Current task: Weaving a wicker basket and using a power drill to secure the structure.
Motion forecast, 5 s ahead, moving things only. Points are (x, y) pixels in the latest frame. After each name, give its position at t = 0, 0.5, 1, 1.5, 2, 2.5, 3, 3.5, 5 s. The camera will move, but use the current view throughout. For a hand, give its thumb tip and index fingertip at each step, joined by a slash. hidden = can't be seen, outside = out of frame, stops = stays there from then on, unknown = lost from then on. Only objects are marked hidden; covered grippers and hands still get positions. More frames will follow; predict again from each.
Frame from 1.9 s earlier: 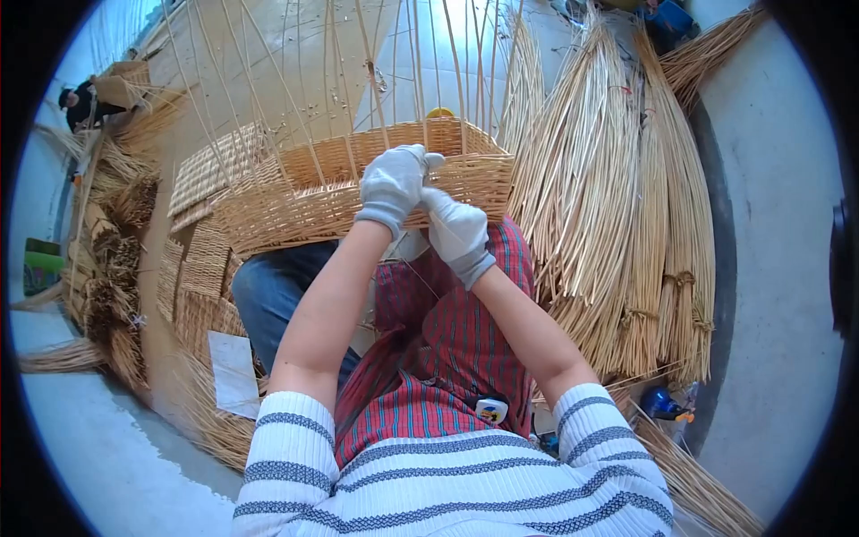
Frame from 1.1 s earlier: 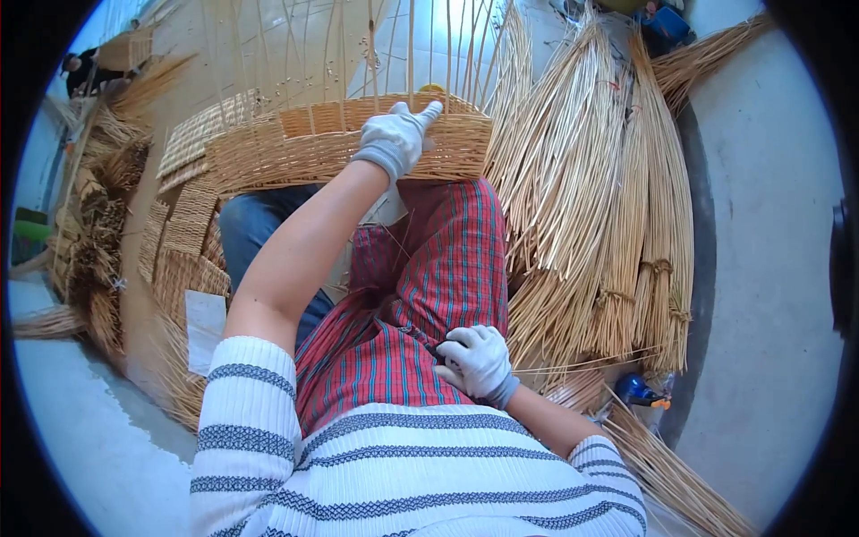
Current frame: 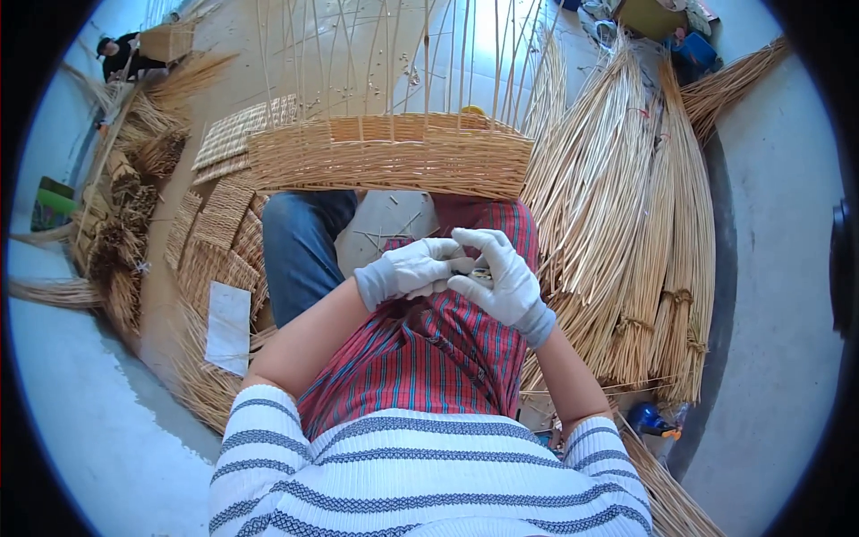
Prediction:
unfinished wicker basket: (391, 157) (391, 157) (400, 128) (397, 143) (393, 148) (395, 147) (395, 150) stops
blue and white tape measure: (475, 271) (490, 243) (464, 219) (453, 232) (431, 242) (428, 232) (434, 232) (458, 223) hidden
left hand: (462, 265)/(469, 267) (418, 178)/(402, 148) (410, 159)/(413, 104) (415, 178)/(422, 121) (411, 175)/(437, 115) (411, 169)/(437, 111) (420, 168)/(425, 115) (433, 145)/(429, 135) (431, 272)/(433, 263)
right hand: (455, 286)/(464, 233) (486, 208)/(475, 221) (469, 185)/(463, 198) (457, 204)/(456, 213) (435, 208)/(435, 221) (433, 201)/(431, 214) (442, 200)/(434, 214) (473, 193)/(461, 200) (466, 352)/(466, 344)

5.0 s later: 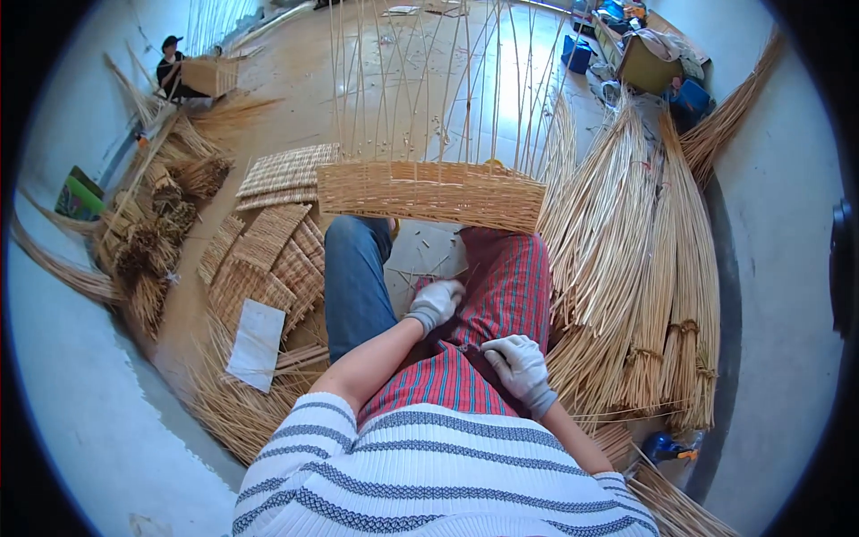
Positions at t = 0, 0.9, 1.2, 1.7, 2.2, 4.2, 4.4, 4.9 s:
blue and white tape measure: hidden (512, 370) (512, 370) (512, 370) (512, 370) (454, 256) (454, 259) (453, 268)
left hand: (459, 298)/(461, 291) (397, 180)/(392, 150) (394, 180)/(390, 148) (458, 175)/(459, 167) (466, 177)/(463, 175) (456, 170)/(460, 171) (458, 171)/(460, 172) (463, 169)/(463, 168)
right hand: (492, 354)/(491, 347) (459, 171)/(482, 192) (464, 170)/(478, 181) (482, 175)/(486, 174) (479, 180)/(484, 179) (454, 232)/(448, 247) (453, 232)/(446, 245) (453, 240)/(447, 254)

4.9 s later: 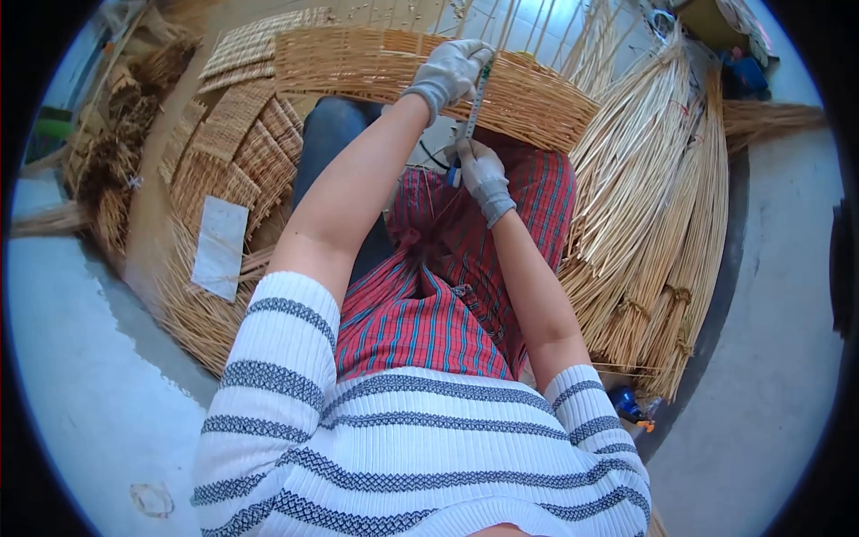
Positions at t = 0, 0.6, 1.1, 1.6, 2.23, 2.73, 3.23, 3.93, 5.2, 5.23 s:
blue and white tape measure: (454, 172) (507, 238) hidden hidden hidden hidden hidden hidden hidden hidden
left hand: (492, 55)/(491, 52) (350, 157)/(344, 126) (347, 319)/(349, 316) (338, 309)/(330, 303) (297, 328)/(295, 320) (300, 331)/(302, 322) (342, 316)/(344, 306) (283, 346)/(282, 343) (251, 342)/(255, 332) (250, 339)/(254, 330)
right hand: (460, 139)/(449, 153) (507, 196)/(492, 212) (521, 305)/(501, 293) (438, 299)/(415, 296) (388, 291)/(375, 291) (383, 290)/(374, 291) (389, 289)/(379, 288) (382, 286)/(372, 287) stops

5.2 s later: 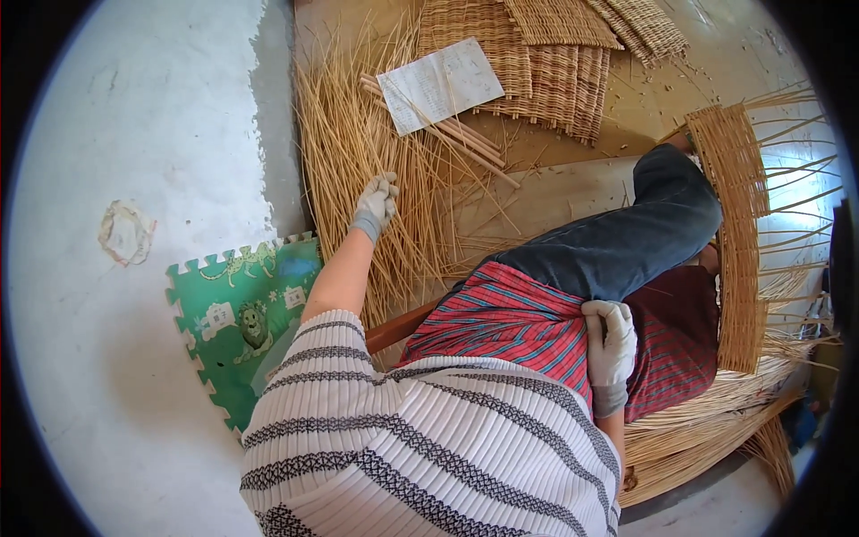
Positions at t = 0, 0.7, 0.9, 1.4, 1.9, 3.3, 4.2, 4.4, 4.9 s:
thin wicker strand: hidden (681, 242) (670, 303) (717, 326) hidden hidden hidden hidden hidden
thin wicker strand: hidden (739, 312) (768, 344) (768, 297) (813, 211) (776, 318) hidden hidden (764, 353)
left hand: (383, 179)/(393, 174) (640, 199)/(669, 191) (662, 245)/(686, 231) (713, 265)/(735, 256) (752, 193)/(780, 217) (751, 211)/(770, 244) (757, 270)/(778, 290) (758, 259)/(773, 291) (761, 259)/(776, 262)
right hand: (593, 315)/(592, 310) (740, 299)/(736, 284) (773, 331)/(774, 315) (773, 293)/(772, 281) (809, 216)/(814, 205) (785, 319)/(783, 315) (799, 291)/(821, 289) (786, 340)/(797, 343) (763, 326)/(765, 324)

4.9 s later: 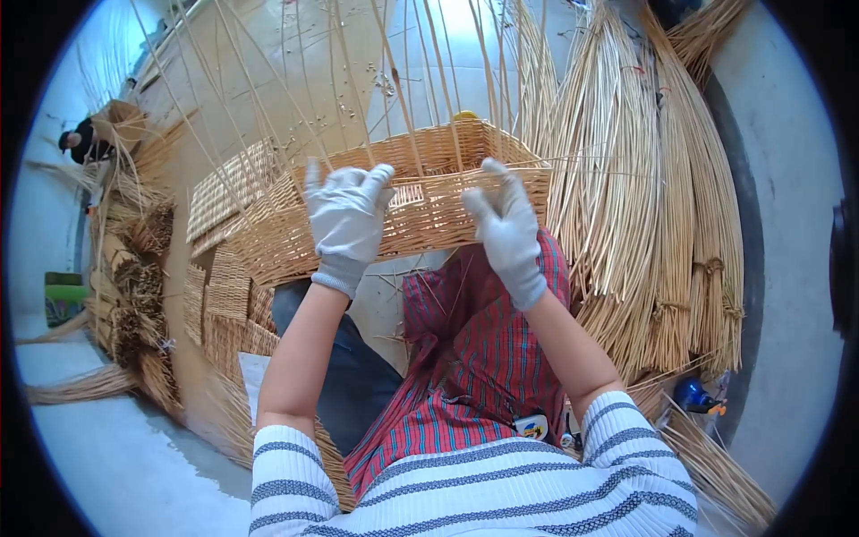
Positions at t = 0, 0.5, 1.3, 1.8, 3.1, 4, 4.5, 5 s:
unfinished wicker basket: (389, 205) (379, 210) (376, 208) (385, 205) (383, 205) (374, 205) stops
thin wicker strand: (517, 175) (484, 163) (554, 160) hidden hidden hidden hidden hidden
left hand: (387, 193)/(388, 169) (369, 202)/(406, 178) (459, 171)/(438, 123) (460, 169)/(470, 123) (494, 177)/(509, 160) (475, 194)/(461, 153) (468, 198)/(466, 158) (378, 185)/(382, 167)
right hand: (466, 193)/(475, 175) (502, 148)/(500, 143) (507, 164)/(519, 152) (469, 212)/(463, 203) (510, 191)/(507, 176) (502, 180)/(496, 153) (502, 175)/(494, 155) (460, 211)/(461, 162)

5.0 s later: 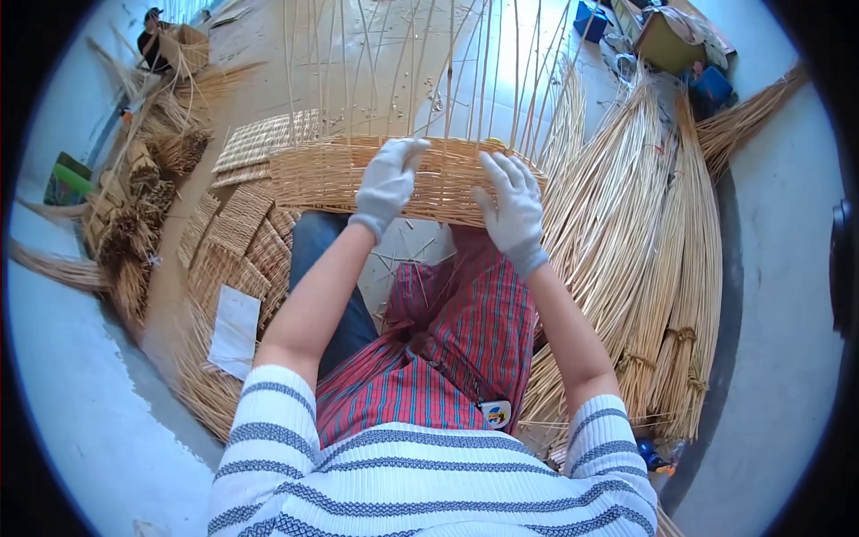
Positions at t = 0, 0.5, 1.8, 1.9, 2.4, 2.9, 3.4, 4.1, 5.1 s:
blue and white tape measure: (494, 413) (494, 413) (485, 390) (484, 391) (481, 389) (468, 285) (449, 278) (450, 279) (452, 272)
short wicker offcut: hidden hidden hidden hidden hidden hidden (365, 295) (402, 348) (369, 349)
left hand: (419, 156)/(427, 144) (420, 164)/(442, 148) (345, 140)/(347, 135) (351, 129)/(348, 124) (345, 152)/(354, 143) (412, 247)/(426, 230) (419, 228)/(421, 224) (420, 313)/(426, 311) (365, 283)/(375, 275)
right hand: (477, 191)/(489, 154) (471, 185)/(464, 152) (468, 392)/(471, 373) (468, 391)/(471, 372) (467, 386)/(469, 370) (455, 283)/(466, 260) (445, 281)/(448, 264) (458, 250)/(457, 255) (460, 244)/(455, 252)

